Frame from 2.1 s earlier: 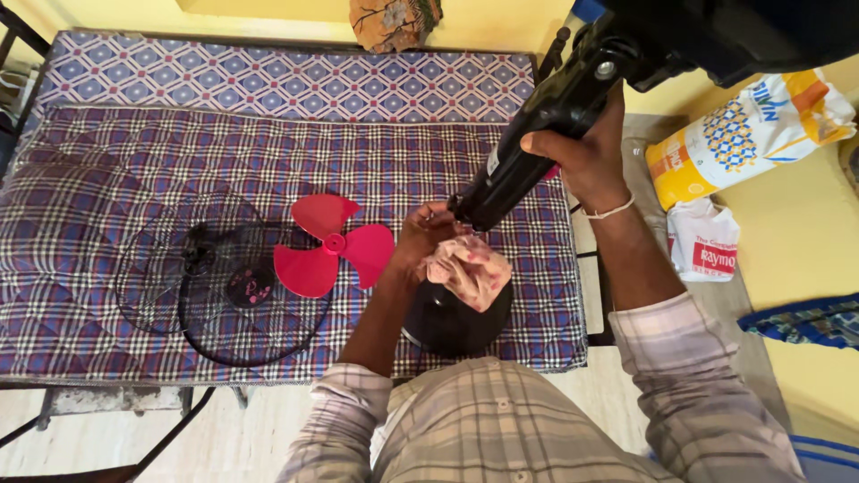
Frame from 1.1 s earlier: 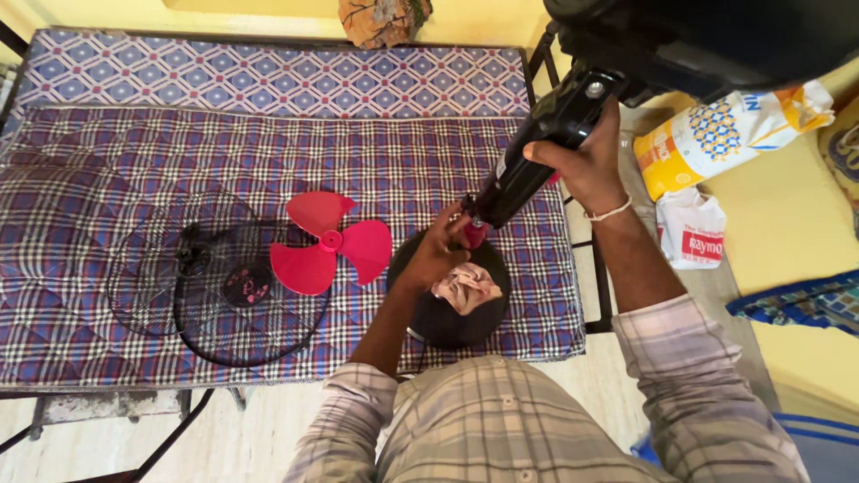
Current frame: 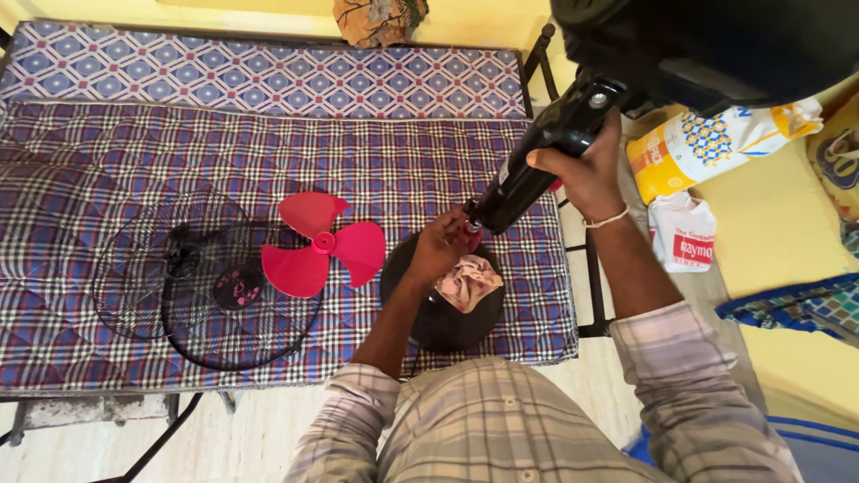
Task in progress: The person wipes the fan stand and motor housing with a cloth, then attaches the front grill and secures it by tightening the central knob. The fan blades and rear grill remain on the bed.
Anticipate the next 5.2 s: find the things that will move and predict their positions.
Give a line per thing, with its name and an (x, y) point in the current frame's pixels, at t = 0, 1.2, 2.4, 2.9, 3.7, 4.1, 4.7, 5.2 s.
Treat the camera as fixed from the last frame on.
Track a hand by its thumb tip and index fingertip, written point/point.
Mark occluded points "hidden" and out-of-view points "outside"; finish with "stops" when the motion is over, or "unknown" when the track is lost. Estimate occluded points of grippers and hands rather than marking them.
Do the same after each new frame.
black pedestal fan: (569, 123) (552, 134) (529, 137) (531, 139) (518, 129) (517, 134) (526, 143) (526, 137)
pink patterned wiping cloth: (468, 283) (464, 295) (457, 278) (467, 260) (472, 264) (468, 263) stops
left hand: (468, 239)/(467, 212) (462, 261)/(457, 221) (457, 226)/(459, 222) (457, 220)/(448, 208) (455, 223)/(451, 214) (457, 219)/(449, 212) (458, 213)/(451, 208) (459, 209)/(456, 207)
right hand: (532, 158)/(568, 105) (519, 170)/(536, 127) (504, 175)/(514, 138) (508, 178)/(516, 154) (508, 172)/(515, 153) (506, 181)/(511, 160) (501, 180)/(512, 150) (500, 174)/(513, 148)

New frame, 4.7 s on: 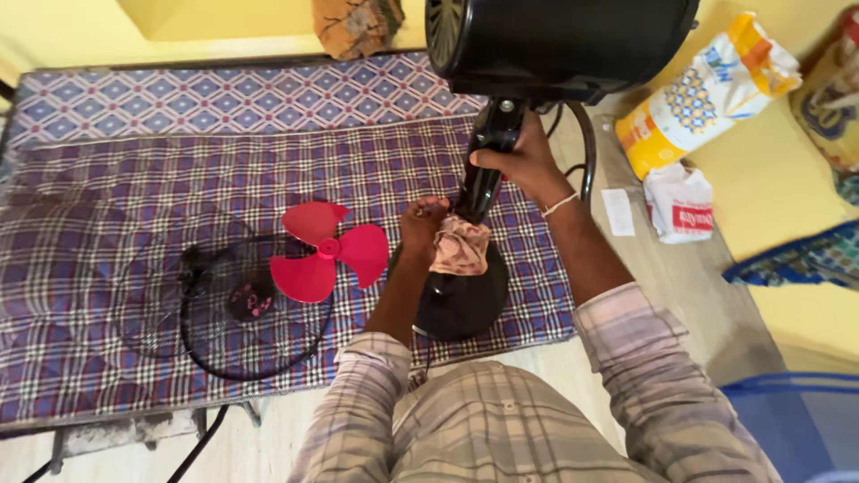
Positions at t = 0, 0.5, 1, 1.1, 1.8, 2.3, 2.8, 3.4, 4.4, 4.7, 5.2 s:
black pedestal fan: (499, 123) (498, 118) (497, 109) (493, 110) (493, 115) (489, 118) (483, 122) (477, 134) (477, 136) (494, 141) (503, 123)
pink patterned wiping cloth: (460, 247) (460, 244) (458, 243) (460, 242) (461, 245) (465, 246) (470, 245) (463, 248) (460, 247) (441, 264) (517, 191)
left hand: (445, 200)/(438, 196) (446, 196)/(444, 195) (447, 199)/(439, 192) (446, 198)/(437, 193) (445, 201)/(437, 195) (444, 209)/(433, 199) (442, 205)/(428, 205) (443, 206)/(423, 205) (444, 204)/(420, 210) (437, 200)/(423, 204) (508, 118)/(477, 98)
right hand: (473, 159)/(481, 129) (472, 154)/(482, 127) (473, 149)/(480, 127) (471, 149)/(480, 127) (473, 153)/(482, 121) (478, 161)/(480, 127) (482, 170)/(486, 139) (490, 171)/(499, 114) (491, 168)/(497, 119) (491, 170)/(500, 118) (526, 164)/(543, 120)

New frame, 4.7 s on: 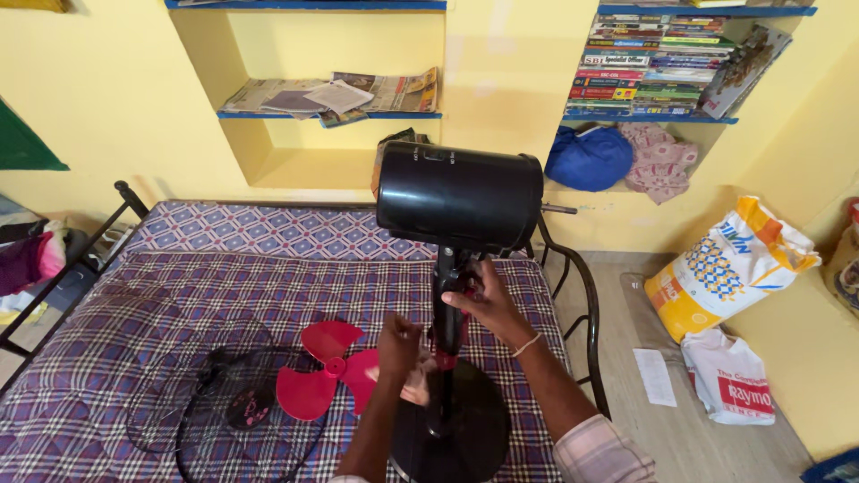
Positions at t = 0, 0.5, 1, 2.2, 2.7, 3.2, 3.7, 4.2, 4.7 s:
black pedestal fan: (451, 274) (449, 259) (448, 251) (447, 271) (455, 263) (450, 244) (442, 264) (445, 254) (449, 264)
pink patterned wiping cloth: (416, 385) (460, 315) (452, 331) (385, 153) (469, 141) (463, 158) (366, 186) (449, 165) (473, 148)
left hand: (420, 323)/(406, 325) (452, 256)/(430, 240) (457, 255)/(447, 236) (455, 238)/(457, 215) (469, 244)/(457, 203) (422, 210)/(382, 156) (407, 213)/(387, 173) (419, 213)/(385, 152) (420, 223)/(371, 167)
right hand: (445, 297)/(459, 257) (469, 294)/(484, 260) (455, 318)/(450, 291) (398, 178)/(360, 139) (475, 177)/(474, 127) (472, 197)/(471, 148) (389, 221)/(345, 180) (434, 159)/(429, 126) (438, 134)/(429, 136)

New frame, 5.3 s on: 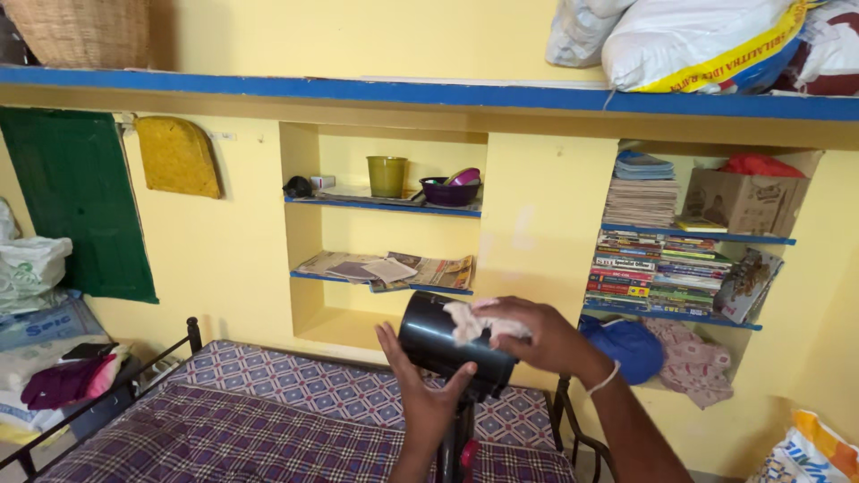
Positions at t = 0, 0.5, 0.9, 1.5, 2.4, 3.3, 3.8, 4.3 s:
black pedestal fan: (463, 365) (471, 318) (469, 367) (478, 386) (465, 411) (447, 396) stops
pink patterned wiping cloth: (481, 323) (457, 351) (477, 391) (523, 437) outside (520, 428) (459, 296) (451, 284)
left hand: (472, 365)/(389, 320) (468, 384)/(457, 352) (471, 396)/(470, 368) (494, 418)/(466, 365) (453, 442)/(468, 414) (462, 410)/(447, 364) (470, 403)/(458, 369) (474, 405)/(469, 381)
right hand: (491, 345)/(475, 313) (436, 381)/(415, 356) (484, 420)/(472, 406) (527, 430)/(521, 419) (462, 464)/(470, 422) (538, 395)/(524, 392) (472, 317)/(458, 306) (456, 290)/(449, 286)

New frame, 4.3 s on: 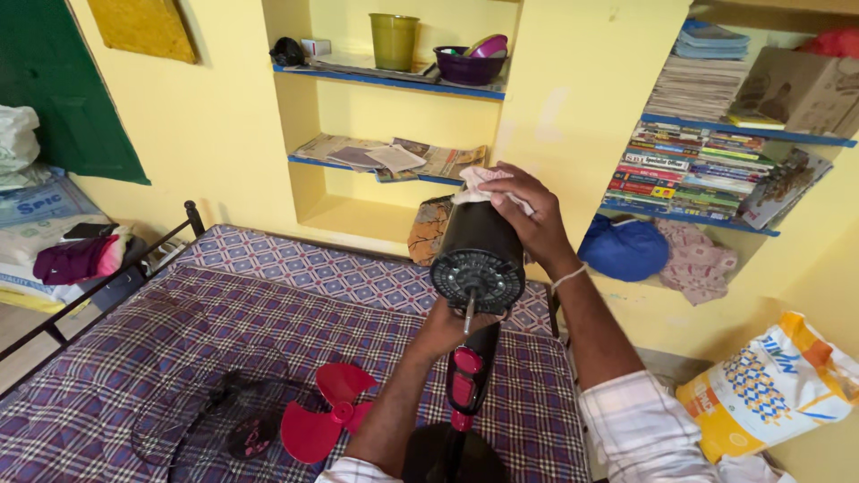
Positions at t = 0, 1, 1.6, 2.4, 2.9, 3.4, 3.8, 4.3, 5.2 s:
pink patterned wiping cloth: (486, 186) (532, 227) (535, 340) (523, 371) (524, 377) (520, 376) (518, 373) (515, 373) (518, 329)
left hand: (498, 318)/(493, 291) (451, 294)/(470, 274) (480, 311)/(480, 287) (496, 316)/(484, 286) (494, 322)/(488, 283) (458, 292)/(450, 206) (468, 269)/(468, 200) (455, 272)/(454, 204) (456, 258)/(455, 241)
right hand: (493, 195)/(482, 189) (534, 202)/(527, 191) (532, 296)/(533, 281) (503, 320)/(511, 303) (503, 320)/(512, 304) (503, 317)/(517, 304) (504, 318)/(515, 308) (502, 317)/(511, 307) (500, 322)/(511, 299)

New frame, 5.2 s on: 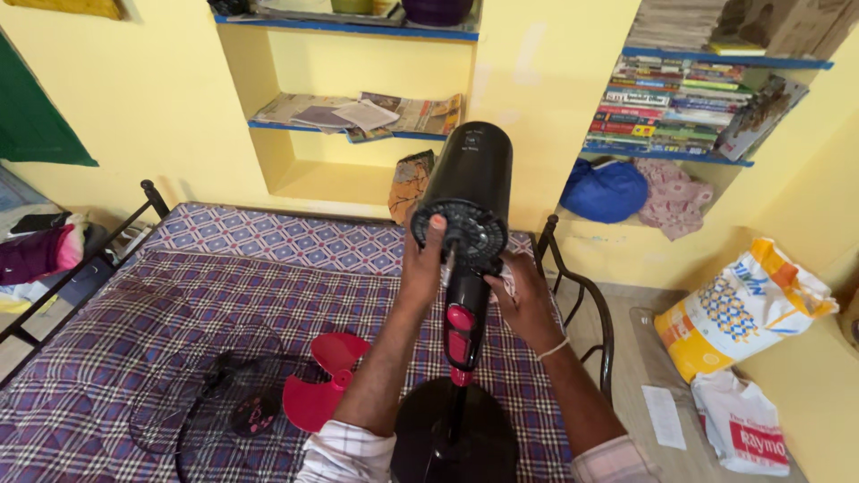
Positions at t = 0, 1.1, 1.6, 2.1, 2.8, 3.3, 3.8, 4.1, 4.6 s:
pink patterned wiping cloth: (507, 283) (505, 313) (507, 317) (500, 308) (503, 323) (496, 315) (494, 322) (495, 324) (504, 329)
left hand: (437, 218)/(433, 200) (458, 200)/(454, 197) (466, 194)/(456, 199) (455, 204)/(455, 195) (467, 243)/(455, 227) (469, 246)/(448, 233) (468, 248)/(453, 232) (466, 258)/(443, 224) (460, 285)/(437, 213)
right hand: (489, 279)/(498, 254) (494, 282)/(504, 262) (493, 287)/(508, 264) (491, 281)/(507, 265) (496, 276)/(510, 262) (499, 272)/(506, 252) (501, 269)/(505, 266) (489, 285)/(503, 283) (489, 305)/(500, 278)

